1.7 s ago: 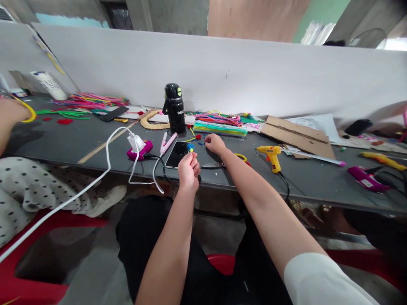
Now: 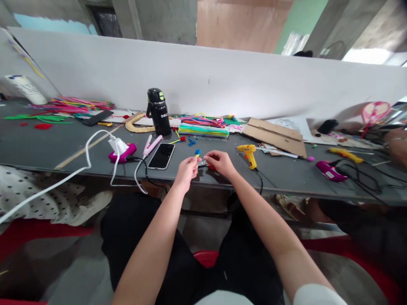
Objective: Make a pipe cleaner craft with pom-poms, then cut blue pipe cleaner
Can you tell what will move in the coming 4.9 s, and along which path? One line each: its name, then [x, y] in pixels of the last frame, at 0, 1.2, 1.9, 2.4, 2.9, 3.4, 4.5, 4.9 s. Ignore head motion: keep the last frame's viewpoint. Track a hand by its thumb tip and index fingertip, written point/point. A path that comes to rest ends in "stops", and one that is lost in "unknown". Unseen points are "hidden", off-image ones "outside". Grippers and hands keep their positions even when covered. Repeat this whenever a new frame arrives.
yellow pipe cleaner flower with blue petals: [197, 155] [205, 161] [205, 160] [207, 162] stops
left hand: [200, 156]/[200, 160] [206, 161]/[203, 167] [205, 162]/[202, 167] [206, 163]/[202, 169] [207, 164]/[204, 170] [207, 164]/[203, 170] stops
right hand: [205, 158]/[206, 160] [209, 161]/[208, 163] [212, 159]/[210, 156] [210, 162]/[207, 158] [210, 162]/[208, 160] [211, 163]/[208, 161] stops

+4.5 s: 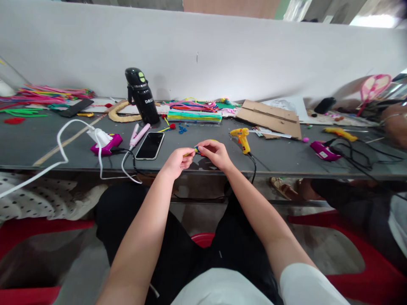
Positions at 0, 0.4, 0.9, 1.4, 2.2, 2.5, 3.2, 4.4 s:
left hand: [195, 151]/[192, 156] [194, 151]/[190, 157] [193, 150]/[189, 155] [190, 147]/[190, 153] [193, 147]/[191, 147] [189, 147]/[186, 147] [189, 152]/[186, 149] [192, 153]/[190, 151]
right hand: [200, 150]/[198, 148] [199, 152]/[197, 149] [196, 159]/[196, 150] [197, 155]/[197, 149] stops

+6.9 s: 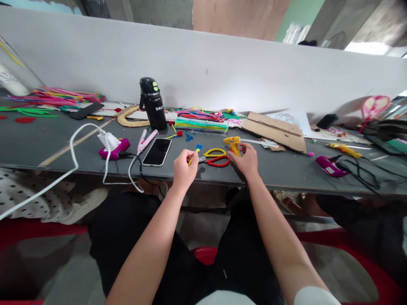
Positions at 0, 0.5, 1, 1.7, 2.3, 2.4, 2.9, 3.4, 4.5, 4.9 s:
yellow hot glue gun: [233, 143] [234, 144] [234, 144] [234, 144] [234, 138] [235, 142] [222, 155] stops
right hand: [230, 152]/[239, 146] [202, 151]/[202, 155] [202, 153]/[203, 159] [215, 145]/[216, 155] [227, 145]/[227, 146] [225, 145]/[224, 147] [213, 159]/[213, 163] [213, 162]/[212, 164] stops

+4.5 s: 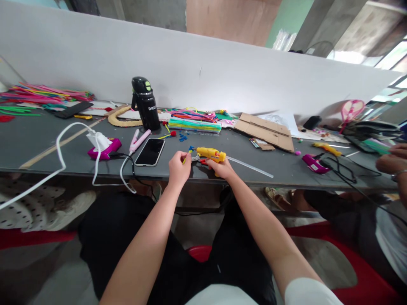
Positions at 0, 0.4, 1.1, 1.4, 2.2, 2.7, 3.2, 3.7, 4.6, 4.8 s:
yellow pipe cleaner flower with blue petals: [190, 151] [191, 151] [189, 150] [189, 150] [183, 147] [181, 148] [180, 148] [177, 149] [167, 148] [168, 149]
yellow hot glue gun: [212, 155] [212, 155] [212, 156] [212, 155] [219, 150] [235, 147] stops
left hand: [190, 155]/[190, 158] [190, 155]/[190, 158] [190, 154]/[189, 158] [190, 154]/[189, 158] [184, 150]/[183, 155] [182, 151]/[181, 156] [181, 152]/[180, 157] [176, 153]/[176, 157] [169, 151]/[168, 156] [170, 152]/[169, 157]
right hand: [206, 161]/[207, 164] [205, 161]/[206, 163] [205, 162]/[205, 163] [206, 162]/[205, 161] [214, 153]/[213, 152] [229, 152]/[235, 152] [210, 155]/[209, 154] [184, 126]/[187, 133] [185, 140]/[186, 137] [185, 140]/[185, 139]

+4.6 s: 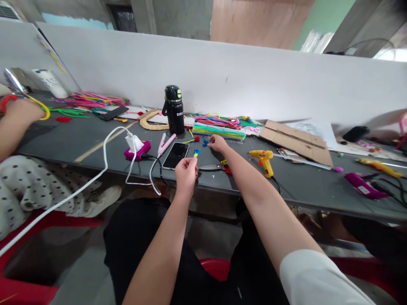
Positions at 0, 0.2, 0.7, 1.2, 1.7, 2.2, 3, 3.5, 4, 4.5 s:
yellow pipe cleaner flower with blue petals: [196, 154] [196, 155] [198, 155] [215, 162] [220, 167] [221, 166] [222, 166] [222, 166] [222, 166] [214, 161]
small blue pipe cleaner piece: [208, 142] [208, 142] [214, 147] [226, 160] [225, 165] [225, 165] [226, 164] [226, 165] [226, 165] hidden
left hand: [198, 158]/[195, 162] [198, 158]/[196, 163] [200, 159]/[197, 163] [215, 165]/[213, 169] [218, 170]/[217, 173] [218, 168]/[218, 172] [219, 169]/[220, 170] [219, 169]/[220, 170] [220, 169]/[220, 170] [213, 164]/[213, 166]
right hand: [208, 145]/[209, 143] [208, 145]/[208, 144] [214, 147]/[214, 147] [229, 161]/[226, 159] [227, 167]/[228, 160] [227, 166]/[228, 161] [227, 164]/[230, 161] [227, 164]/[229, 161] [227, 164]/[230, 163] [229, 150]/[227, 149]

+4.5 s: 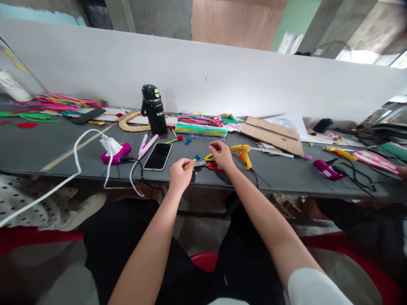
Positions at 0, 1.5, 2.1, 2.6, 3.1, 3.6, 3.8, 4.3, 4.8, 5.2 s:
right hand: [209, 147]/[208, 147] [200, 156]/[201, 157] [199, 162]/[199, 163] [199, 161]/[200, 162] [199, 162]/[199, 162] [201, 165]/[197, 154] [201, 164]/[198, 157] [202, 164]/[199, 158] [201, 165]/[198, 159] [211, 144]/[208, 143]

